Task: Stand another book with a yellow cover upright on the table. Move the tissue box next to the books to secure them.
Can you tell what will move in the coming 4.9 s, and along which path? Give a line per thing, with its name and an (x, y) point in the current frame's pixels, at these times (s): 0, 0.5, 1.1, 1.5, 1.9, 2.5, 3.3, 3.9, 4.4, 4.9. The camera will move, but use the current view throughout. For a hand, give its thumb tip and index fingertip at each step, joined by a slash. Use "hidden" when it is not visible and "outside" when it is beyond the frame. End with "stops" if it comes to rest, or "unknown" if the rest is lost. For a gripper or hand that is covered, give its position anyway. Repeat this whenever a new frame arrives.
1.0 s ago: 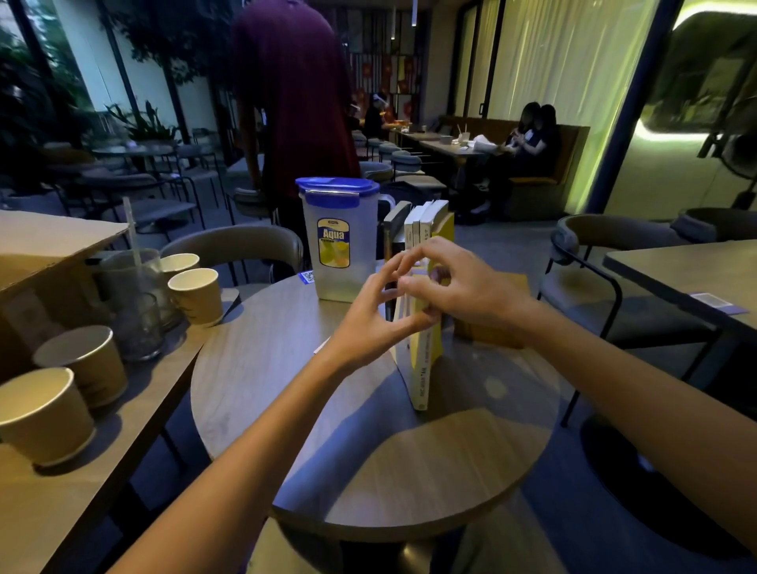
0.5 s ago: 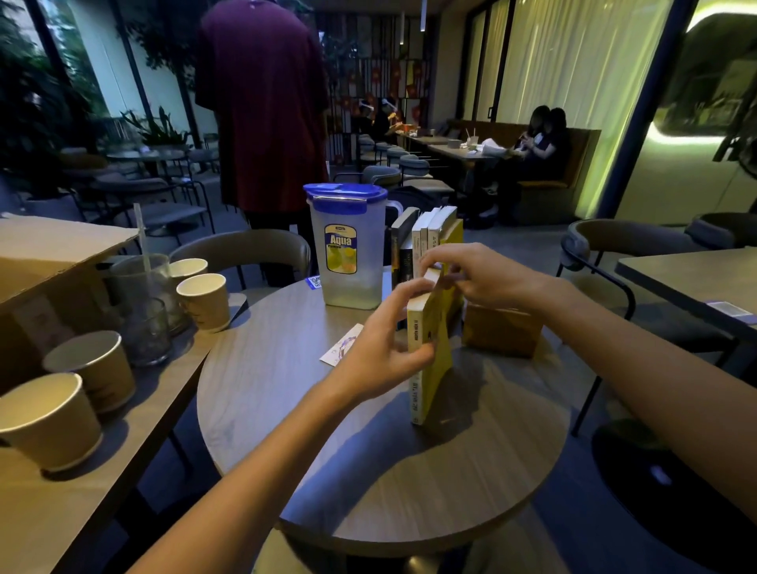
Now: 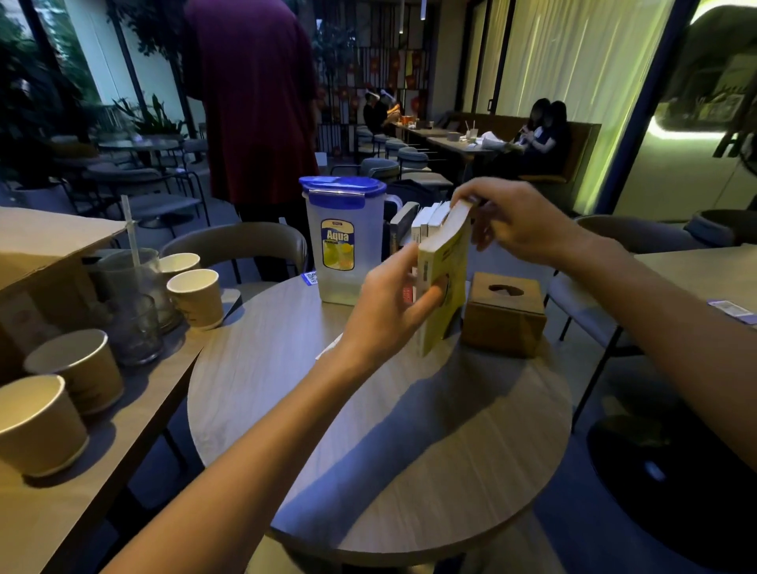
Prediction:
yellow-covered book with a pale spine: (442, 279) (460, 264) (460, 281) stops
left hand: (441, 280)/(437, 248) (474, 269)/(463, 244) (456, 284)/(449, 278) (457, 281)/(444, 285) (457, 277)/(440, 282) (412, 295)/(386, 269) (398, 280)/(393, 257) (400, 279)/(391, 256) (383, 268)/(380, 260) (348, 282)/(309, 253)
right hand: (480, 225)/(453, 205) (485, 209)/(471, 199) (476, 237)/(465, 225) (472, 239)/(467, 213) (474, 247)/(467, 221) (459, 279)/(472, 242) (440, 293)/(459, 233) (441, 287)/(466, 232) (477, 313)/(492, 260) (475, 312)/(486, 270)

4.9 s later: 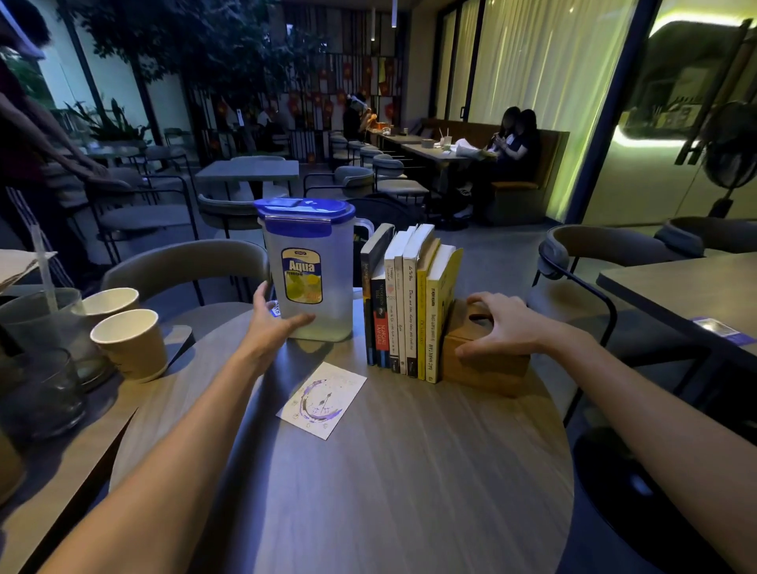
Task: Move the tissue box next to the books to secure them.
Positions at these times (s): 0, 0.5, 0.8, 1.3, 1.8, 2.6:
left hand: (314, 318)/(270, 284) (329, 321)/(291, 286) (335, 320)/(295, 285) (329, 320)/(296, 286) (334, 312)/(336, 308) (376, 307)/(368, 282)
right hand: (458, 351)/(468, 299) (448, 348)/(459, 302) (446, 345)/(455, 304) (445, 345)/(454, 305) (430, 311)/(454, 247) (418, 307)/(452, 242)

